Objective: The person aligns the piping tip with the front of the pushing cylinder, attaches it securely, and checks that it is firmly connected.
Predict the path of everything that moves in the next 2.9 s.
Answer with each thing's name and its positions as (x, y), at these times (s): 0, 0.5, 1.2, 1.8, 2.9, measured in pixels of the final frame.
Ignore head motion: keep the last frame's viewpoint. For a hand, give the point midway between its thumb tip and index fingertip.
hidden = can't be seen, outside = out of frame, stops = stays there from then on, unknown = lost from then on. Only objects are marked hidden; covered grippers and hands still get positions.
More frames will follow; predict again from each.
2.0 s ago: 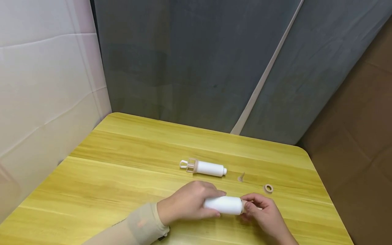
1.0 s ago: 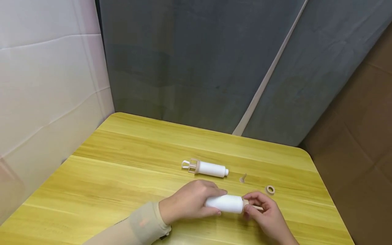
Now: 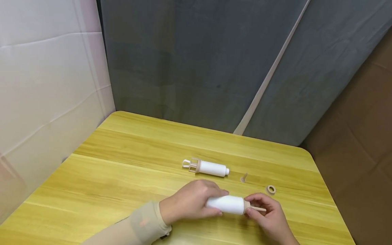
white piping syringe: (225, 204) (224, 202) (225, 203) (223, 208) (217, 215)
beige nozzle with collar: (250, 207) (248, 203) (249, 205) (246, 212) (242, 217)
left hand: (216, 202) (215, 201) (216, 202) (214, 209) (220, 194)
right hand: (237, 203) (235, 201) (235, 203) (231, 209) (259, 185)

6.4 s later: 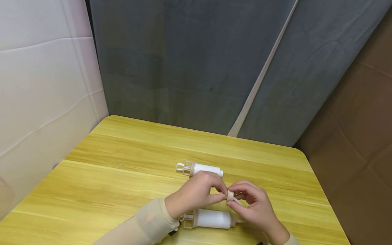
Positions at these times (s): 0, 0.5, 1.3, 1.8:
beige piping tip: (236, 197) (237, 197) (238, 194) (246, 190)
beige screw ring: (230, 196) (230, 196) (231, 195) (239, 188)
left hand: (218, 195) (218, 196) (220, 195) (191, 173)
right hand: (220, 195) (219, 196) (221, 195) (229, 188)

